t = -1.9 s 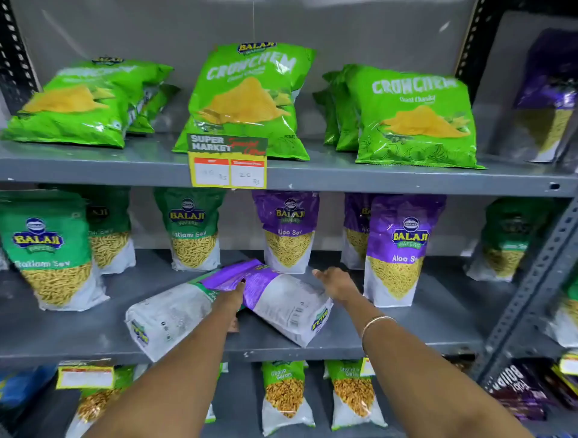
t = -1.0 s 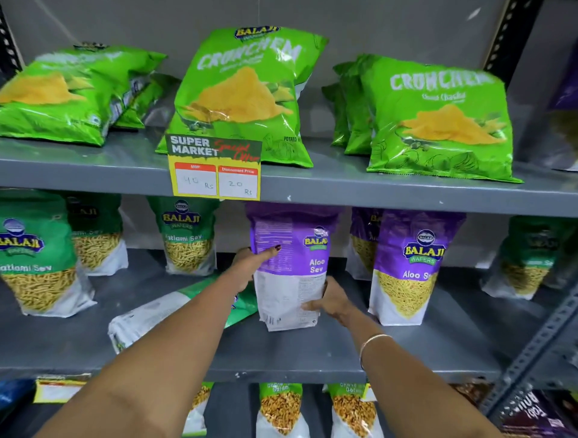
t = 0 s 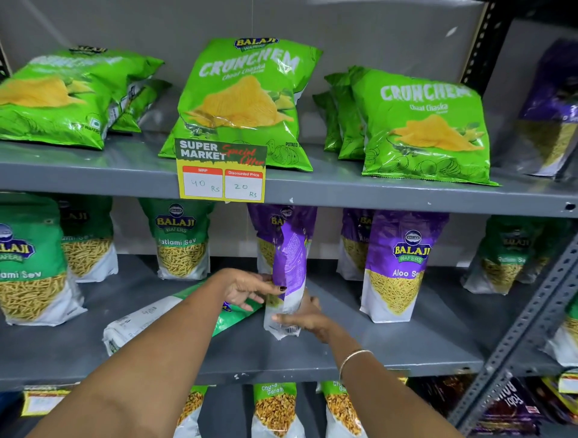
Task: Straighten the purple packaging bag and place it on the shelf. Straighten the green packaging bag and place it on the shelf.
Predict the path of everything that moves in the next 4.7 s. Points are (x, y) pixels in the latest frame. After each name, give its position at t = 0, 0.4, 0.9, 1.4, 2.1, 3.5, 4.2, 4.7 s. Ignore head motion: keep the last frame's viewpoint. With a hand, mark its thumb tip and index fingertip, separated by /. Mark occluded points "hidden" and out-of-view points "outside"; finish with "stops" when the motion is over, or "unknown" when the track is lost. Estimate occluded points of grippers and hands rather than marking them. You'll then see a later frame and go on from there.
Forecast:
purple Aloo Sev bag: (288, 278) (285, 271) (298, 268) stops
green Ratlami Sev bag: (163, 316) (163, 316) (163, 316) (163, 316) (177, 329) (164, 268) (168, 275) (171, 270)
left hand: (290, 294)/(283, 285) (272, 281)/(264, 267) (282, 292)/(272, 276) (284, 297)/(270, 278) (159, 307)/(156, 311) (164, 311)/(157, 282) (152, 296)/(142, 280) (158, 303)/(154, 286)
right hand: (266, 319)/(292, 293) (283, 318)/(294, 296) (308, 311)/(308, 284) (314, 303)/(311, 284) (213, 321)/(217, 327) (156, 333)/(187, 305) (152, 328)/(184, 303) (175, 316)/(203, 288)

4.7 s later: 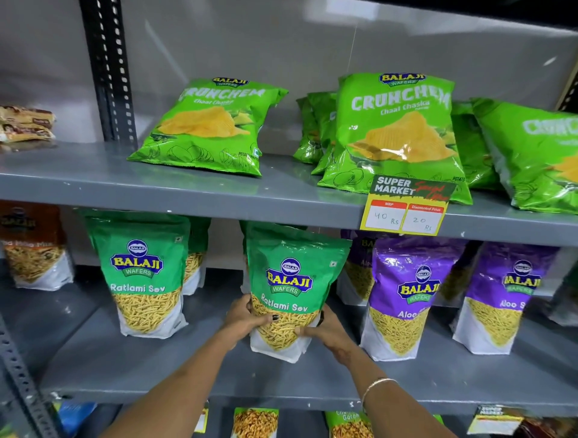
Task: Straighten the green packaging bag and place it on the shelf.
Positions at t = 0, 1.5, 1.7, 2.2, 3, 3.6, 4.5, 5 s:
green Ratlami Sev bag: (289, 291) (279, 291) (279, 291) (279, 291) (289, 289) (283, 312) (280, 312) (274, 315)
green Ratlami Sev bag: (142, 274) (130, 295) (118, 305) (109, 309) (102, 309) stops
left hand: (274, 324)/(264, 305) (105, 345)/(102, 330) (93, 355)/(91, 338) (86, 361)/(89, 345) (261, 334)/(240, 314) (262, 359)/(249, 338) (261, 358)/(247, 334) (278, 391)/(255, 415)
right hand: (291, 337)/(303, 308) (133, 344)/(174, 324) (123, 353)/(165, 333) (123, 353)/(164, 332) (301, 331)/(329, 314) (290, 356)/(297, 330) (285, 356)/(299, 333) (344, 352)/(357, 368)

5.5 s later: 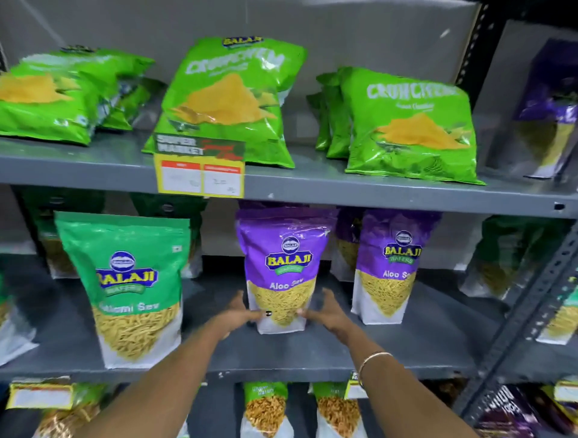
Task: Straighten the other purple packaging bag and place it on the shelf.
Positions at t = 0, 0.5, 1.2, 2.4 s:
purple Aloo Sev bag: (284, 269) (284, 283) (286, 289) (266, 294)
left hand: (275, 317)/(265, 301) (272, 337)/(266, 319) (268, 350)/(250, 342) (382, 310)/(368, 294)
right hand: (295, 313)/(317, 293) (288, 336)/(307, 313) (296, 342)/(320, 323) (396, 311)/(395, 294)

